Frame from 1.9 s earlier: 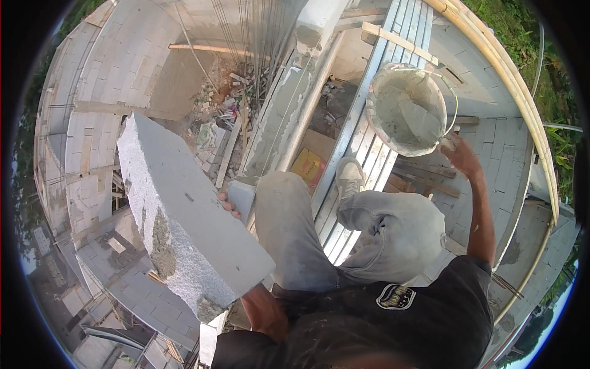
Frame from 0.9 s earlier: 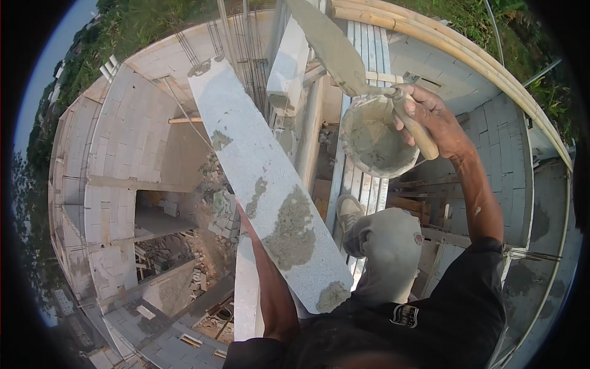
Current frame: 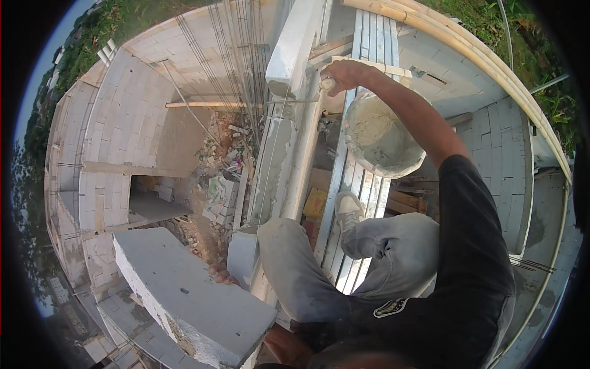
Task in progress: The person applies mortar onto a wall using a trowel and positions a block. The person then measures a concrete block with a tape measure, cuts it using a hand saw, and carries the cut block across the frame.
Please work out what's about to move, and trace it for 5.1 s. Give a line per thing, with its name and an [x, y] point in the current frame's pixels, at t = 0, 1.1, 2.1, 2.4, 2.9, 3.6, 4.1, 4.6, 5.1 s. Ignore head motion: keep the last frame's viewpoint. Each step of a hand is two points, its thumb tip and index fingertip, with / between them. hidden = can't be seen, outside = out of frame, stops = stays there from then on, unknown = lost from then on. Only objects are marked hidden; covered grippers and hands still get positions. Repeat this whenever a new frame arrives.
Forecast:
mortar-stained white concrete block: [192, 297] [174, 270] [217, 149] [248, 164] hidden hidden hidden hidden hidden
wooden-handled trowel: [309, 97] [416, 135] [405, 148] [409, 150] [415, 150] stops
left hand: [203, 274]/[212, 269] [201, 264]/[212, 239] [175, 136]/[145, 125] [117, 158]/[115, 167] [246, 316]/[227, 307] [261, 330]/[233, 321] [260, 332]/[233, 324] [263, 326]/[235, 319] [259, 326]/[231, 318]
right hand: [330, 98]/[322, 82] [444, 128]/[440, 117] [421, 149]/[413, 142] [423, 152]/[417, 145] [387, 172]/[386, 155] [412, 173]/[409, 150] [395, 174]/[398, 150] [318, 195]/[313, 176] [349, 203]/[349, 194]

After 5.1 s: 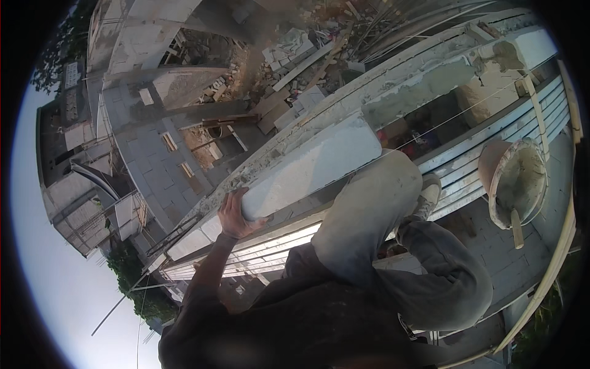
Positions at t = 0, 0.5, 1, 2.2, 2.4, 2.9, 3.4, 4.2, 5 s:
left hand: [269, 217]/[245, 188] [257, 212]/[234, 183] [280, 184]/[256, 133] [331, 162]/[324, 123] [331, 158]/[324, 118] [324, 153]/[307, 109] [326, 159]/[311, 117] [341, 225]/[321, 180] [352, 339]/[351, 320]
right hand: [440, 181]/[442, 171] [448, 279]/[441, 267] [390, 239]/[396, 231] [501, 256]/[528, 237] [471, 250]/[492, 226] [452, 243]/[470, 220] [422, 196]/[422, 175] [424, 333]/[439, 306] [475, 346]/[481, 310]

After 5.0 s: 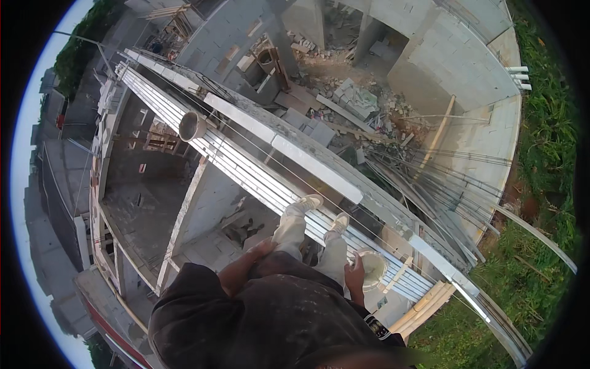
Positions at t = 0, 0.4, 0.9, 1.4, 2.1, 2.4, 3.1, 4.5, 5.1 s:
left hand: [278, 243]/[277, 237] [267, 244]/[268, 244] [265, 264]/[263, 256] [259, 261]/[251, 250] [204, 216]/[202, 216] [170, 194]/[172, 200] [169, 202]/[172, 208] [107, 125]/[109, 135] [100, 116]/[102, 125]
right hand: [346, 264]/[355, 252] [345, 255]/[349, 240] [335, 224]/[346, 216] [286, 182]/[296, 183] [274, 146]/[286, 148] [242, 139]/[253, 145] [169, 113]/[180, 111] [148, 68]/[155, 65] [125, 58]/[131, 55]

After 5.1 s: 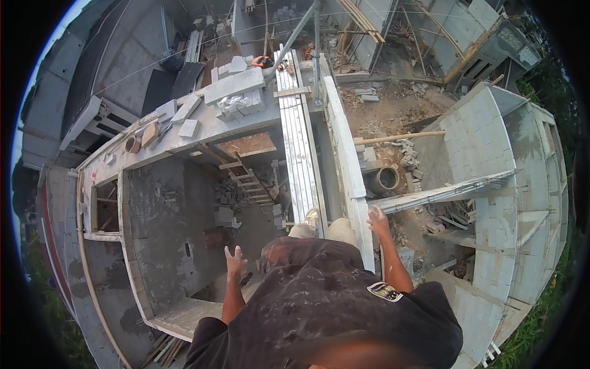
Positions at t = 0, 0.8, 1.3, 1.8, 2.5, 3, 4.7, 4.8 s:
clean long white concrete block: [234, 85] [234, 85] [234, 85] [234, 85] [234, 85] [237, 85] [239, 72] [238, 73]
left hand: [238, 248]/[226, 248] [246, 190]/[236, 200] [245, 129]/[237, 144] [253, 113]/[255, 133] [245, 101]/[249, 110] [251, 97]/[257, 102] [236, 93]/[235, 102] [231, 100]/[232, 109]
right hand: [369, 212]/[373, 208] [339, 98]/[343, 99] [292, 53]/[296, 56] [266, 49]/[271, 54] [272, 74]/[278, 76] [263, 75]/[265, 80] [235, 45]/[238, 46] [232, 46]/[235, 47]

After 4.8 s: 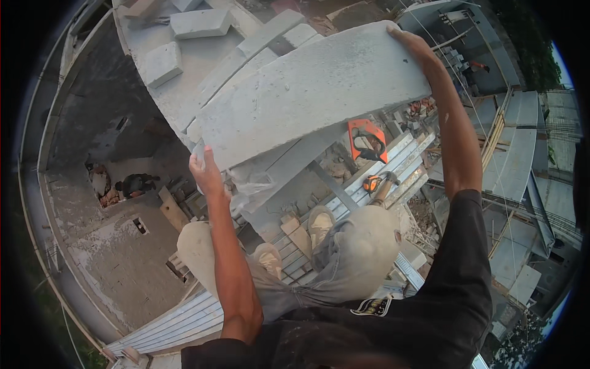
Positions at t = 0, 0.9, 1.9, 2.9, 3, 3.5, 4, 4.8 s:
orange and black tape measure: [372, 184] [368, 186] [217, 137] [181, 151] [182, 151] stops
left hand: [207, 146]/[200, 151] [215, 149]/[203, 157] [231, 132]/[241, 108] [200, 141]/[200, 137] [201, 138]/[202, 136] [203, 136]/[206, 134] [200, 137]/[204, 130] [197, 140]/[203, 130]
right hand: [388, 31]/[390, 38] [366, 192]/[372, 177] [247, 132]/[240, 105] [349, 52]/[344, 51] [349, 51]/[345, 47] [353, 64]/[341, 54] [347, 61]/[339, 52] [346, 63]/[340, 55]

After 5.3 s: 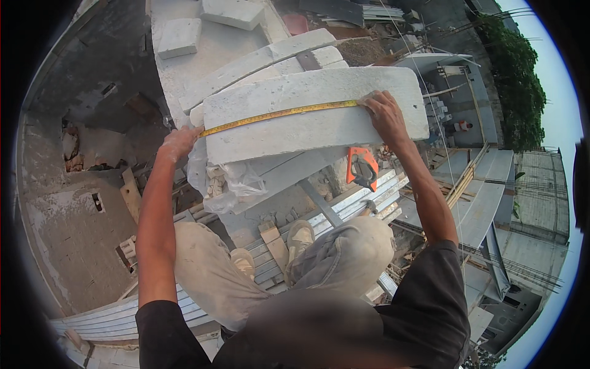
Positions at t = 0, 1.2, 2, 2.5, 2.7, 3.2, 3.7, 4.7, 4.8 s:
clean long white concrete block: [313, 111] [313, 111] [313, 111] [313, 111] [313, 111] [313, 111] [313, 111] [303, 66] [276, 54]
orange and black tape measure: [191, 137] [187, 107] [185, 141] [196, 169] [249, 178] [309, 200] [351, 218] [396, 217] [396, 217]
left hand: [195, 136]/[200, 129] [191, 109]/[195, 103] [192, 141]/[194, 136] [207, 155]/[205, 132] [273, 155]/[266, 154] [324, 189]/[315, 183] [168, 91]/[160, 99] [138, 113]/[162, 97] [118, 136]/[137, 113]
right hand: [369, 109]/[363, 100] [360, 69]/[356, 63] [360, 91]/[360, 84] [347, 154]/[343, 149] [366, 191]/[359, 176] [312, 213]/[315, 195] [348, 225]/[364, 210] [428, 66]/[425, 43] [409, 50]/[410, 21]

